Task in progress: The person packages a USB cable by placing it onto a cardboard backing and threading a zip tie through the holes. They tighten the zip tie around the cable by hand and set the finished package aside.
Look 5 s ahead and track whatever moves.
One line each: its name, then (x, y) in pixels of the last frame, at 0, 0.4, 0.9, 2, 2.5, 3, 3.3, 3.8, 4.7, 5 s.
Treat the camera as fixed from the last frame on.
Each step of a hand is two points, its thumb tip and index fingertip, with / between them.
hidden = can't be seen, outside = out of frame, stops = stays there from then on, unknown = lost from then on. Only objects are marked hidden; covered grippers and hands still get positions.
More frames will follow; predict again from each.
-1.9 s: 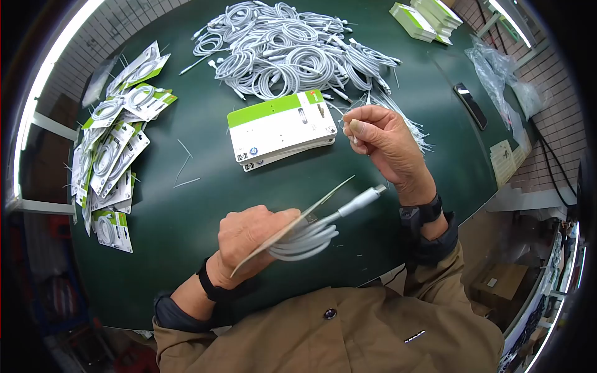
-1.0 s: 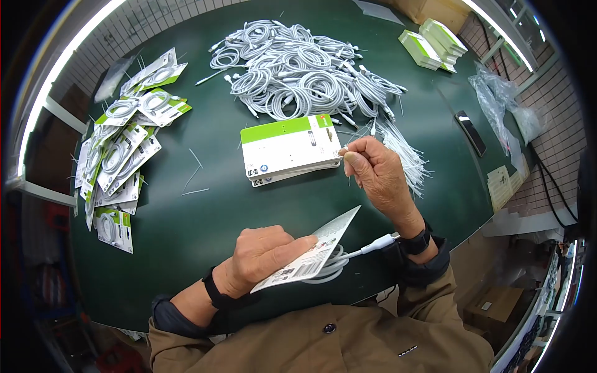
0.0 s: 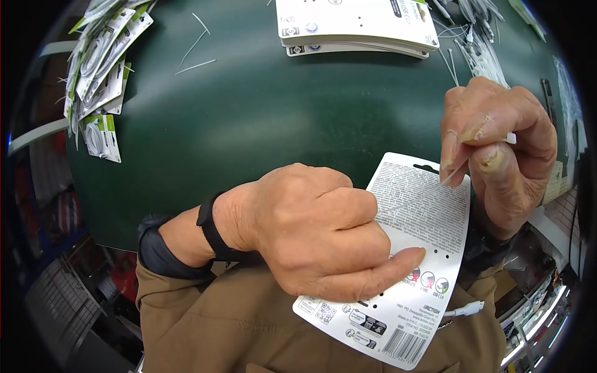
green and white cardboard backing card: (396, 261) (395, 266) (396, 267) (394, 268) (402, 246) outside outside outside outside outside
coiled white USB cable: (465, 310) (462, 313) (462, 315) (477, 309) (493, 288) (367, 1) outside outside outside outside
white zip tie: (468, 159) (452, 163) (451, 163) (452, 192) (436, 142) (404, 105) (377, 80) (371, 70) (349, 110) (385, 142)
left hand: (362, 248)/(412, 254) (364, 249)/(415, 257) (365, 254)/(415, 258) (376, 236)/(407, 227) (377, 228)/(419, 209) (357, 19)/(340, 3) (382, 9)/outside (372, 4)/outside outside outside
right hand: (492, 157)/(470, 132) (472, 163)/(453, 138) (472, 159)/(444, 132) (422, 222)/(429, 206) (472, 129)/(466, 88) (441, 107)/(478, 108) (401, 92)/(406, 78) (382, 85)/(391, 67) (356, 143)/(359, 145) (388, 94)/(381, 81)

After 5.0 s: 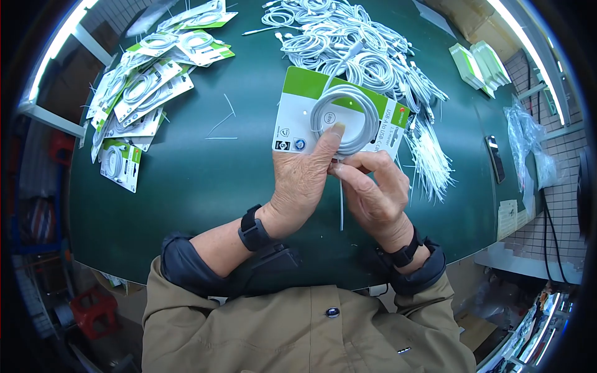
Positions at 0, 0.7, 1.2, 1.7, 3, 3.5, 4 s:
green and white cardboard backing card: (339, 116) (339, 124) (346, 123) (347, 117) (348, 122) stops
coiled white USB cable: (345, 118) (348, 123) (350, 125) (357, 126) (363, 131) (357, 123) (357, 125)
white zip tie: (341, 198) (352, 190) (355, 195) (355, 199) (352, 197) (353, 202) (354, 206)
left hand: (338, 121)/(331, 113) (342, 136)/(339, 123) (343, 142)/(340, 125) (349, 138)/(347, 128) (349, 142)/(348, 132) (346, 137)/(339, 120) (344, 139)/(338, 118)
right hand: (344, 173)/(339, 165) (343, 164)/(346, 161) (346, 165)/(353, 163) (347, 167)/(350, 162) (349, 169)/(351, 162) (348, 175)/(352, 167) (344, 176)/(349, 171)

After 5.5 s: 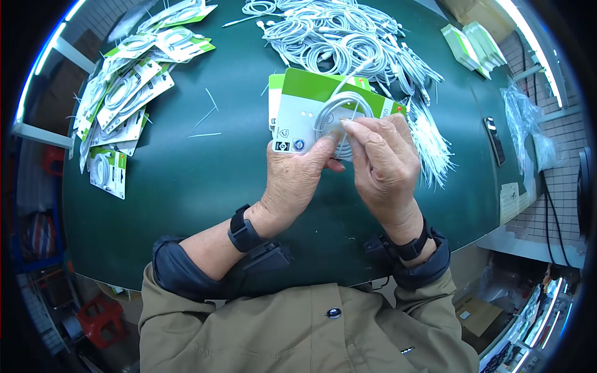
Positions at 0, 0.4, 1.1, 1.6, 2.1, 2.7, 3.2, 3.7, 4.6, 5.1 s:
green and white cardboard backing card: (336, 117) (336, 116) (340, 116) (334, 113) (334, 114) (334, 113) (336, 115) (336, 119) (343, 124) (356, 125)
coiled white USB cable: (342, 121) (346, 123) (352, 128) (349, 126) (347, 126) (347, 125) (349, 125) (348, 127) (352, 135) (363, 135)
white zip tie: (349, 126) (340, 147) (348, 164) (345, 163) (344, 167) (342, 170) (343, 171) (338, 166) (341, 167) (347, 161)
left hand: (334, 131)/(333, 117) (337, 137)/(333, 120) (340, 142)/(336, 124) (339, 137)/(337, 131) (339, 138)/(337, 135) (338, 139)/(339, 136) (341, 141)/(343, 138) (338, 140)/(339, 135) (342, 147)/(342, 140) (348, 141)/(344, 122)
right hand: (355, 137)/(350, 121) (352, 147)/(344, 128) (356, 156)/(361, 152) (355, 156)/(360, 152) (353, 154)/(357, 148) (351, 157)/(353, 153) (351, 157)/(352, 151) (349, 161)/(347, 150) (350, 164)/(351, 159) (439, 105)/(434, 97)

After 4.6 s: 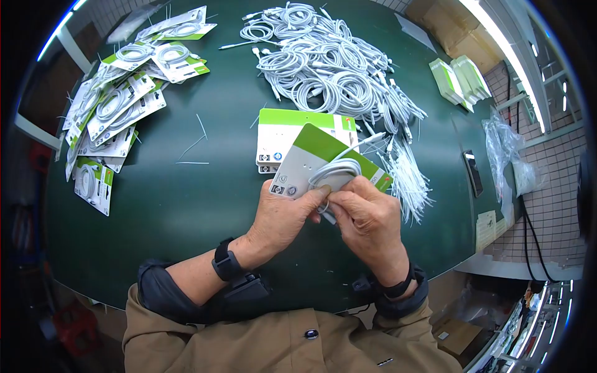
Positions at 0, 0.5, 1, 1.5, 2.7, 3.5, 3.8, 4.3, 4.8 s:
green and white cardboard backing card: (328, 166) (341, 171) (351, 177) (347, 183) (347, 195) (339, 215) (327, 234) (327, 219) (326, 203)
coiled white USB cable: (336, 177) (347, 180) (355, 192) (357, 196) (354, 213) (339, 230) (330, 247) (322, 232) (329, 217)
white zip tie: (324, 207) (330, 204) (337, 214) (337, 218) hidden (338, 199) (335, 220) (337, 214) (320, 206)
left hand: (326, 188)/(326, 181) (333, 186)/(331, 166) (340, 198)/(341, 177) (344, 201)/(343, 182) (342, 210)/(344, 185) (330, 229)/(324, 213) (324, 227)/(313, 221) (320, 218)/(307, 212) (315, 220)/(325, 207)
right hand: (332, 204)/(334, 200) (421, 149)/(417, 140) (376, 212)/(365, 196) (374, 225)/(366, 203) (353, 180)/(341, 177) (341, 184)/(339, 189) (343, 201)/(344, 205) (343, 199)/(342, 202) (337, 187)/(335, 189)

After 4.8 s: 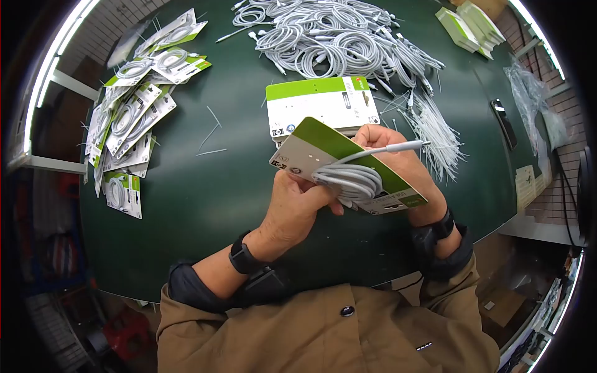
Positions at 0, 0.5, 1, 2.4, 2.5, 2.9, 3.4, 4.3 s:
green and white cardboard backing card: (345, 168) (327, 132) (334, 131) (334, 158) (332, 160) (330, 160) stops
coiled white USB cable: (350, 182) (327, 134) (337, 131) (330, 174) (330, 177) (328, 172) stops
white zip tie: (338, 171) (322, 165) (331, 160) (317, 144) (315, 151) (315, 145) stops
left hand: (336, 187)/(344, 172) (311, 151)/(322, 136) (303, 143)/(293, 116) (310, 179)/(320, 156) (309, 183)/(314, 166) (303, 173)/(309, 170) (298, 175)/(307, 170) (299, 174)/(307, 165)
right hand: (355, 148)/(354, 151) (388, 118)/(375, 108) (383, 122)/(382, 109) (346, 168)/(348, 156) (343, 172)/(345, 160) (348, 172)/(347, 161) (348, 169)/(350, 158) (343, 170)/(347, 159)

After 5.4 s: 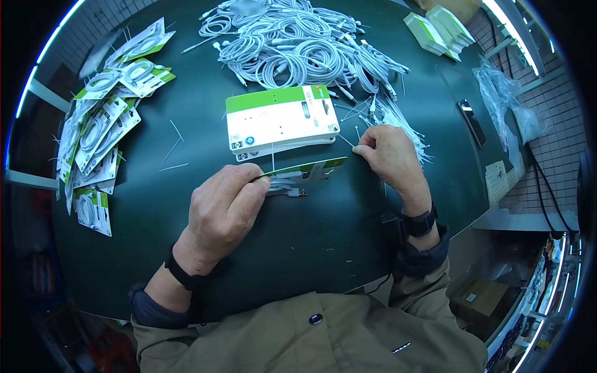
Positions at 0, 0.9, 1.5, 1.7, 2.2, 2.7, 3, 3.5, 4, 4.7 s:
green and white cardboard backing card: (297, 171) (306, 176) (307, 177) (307, 178) (324, 193) (327, 200) (327, 200) (327, 202) (325, 199) (326, 197)
coiled white USB cable: (283, 186) (291, 189) (289, 192) (290, 193) (308, 205) (316, 210) stops
white zip tie: (273, 157) (283, 160) (284, 163) (284, 163) (305, 172) (310, 177) (307, 177) (305, 180) stops
white zip tie: hidden hidden hidden (339, 156) (374, 142) (353, 163) (347, 161) (332, 138) (316, 143) (312, 150)
left hand: (257, 185)/(261, 182) (263, 190)/(270, 187) (261, 190)/(267, 187) (262, 190)/(267, 187) (284, 201)/(288, 199) (292, 206)/(295, 205) (291, 206)/(294, 204) (293, 211)/(295, 206) (290, 207)/(293, 204) (290, 203)/(293, 202)
right hand: (357, 150)/(365, 147) (351, 152)/(358, 150) (357, 168)/(356, 157) (353, 160)/(358, 157) (374, 117)/(369, 111) (353, 134)/(340, 126) (342, 146)/(333, 131) (330, 139)/(325, 140) (312, 147)/(313, 144) (306, 153)/(306, 152)

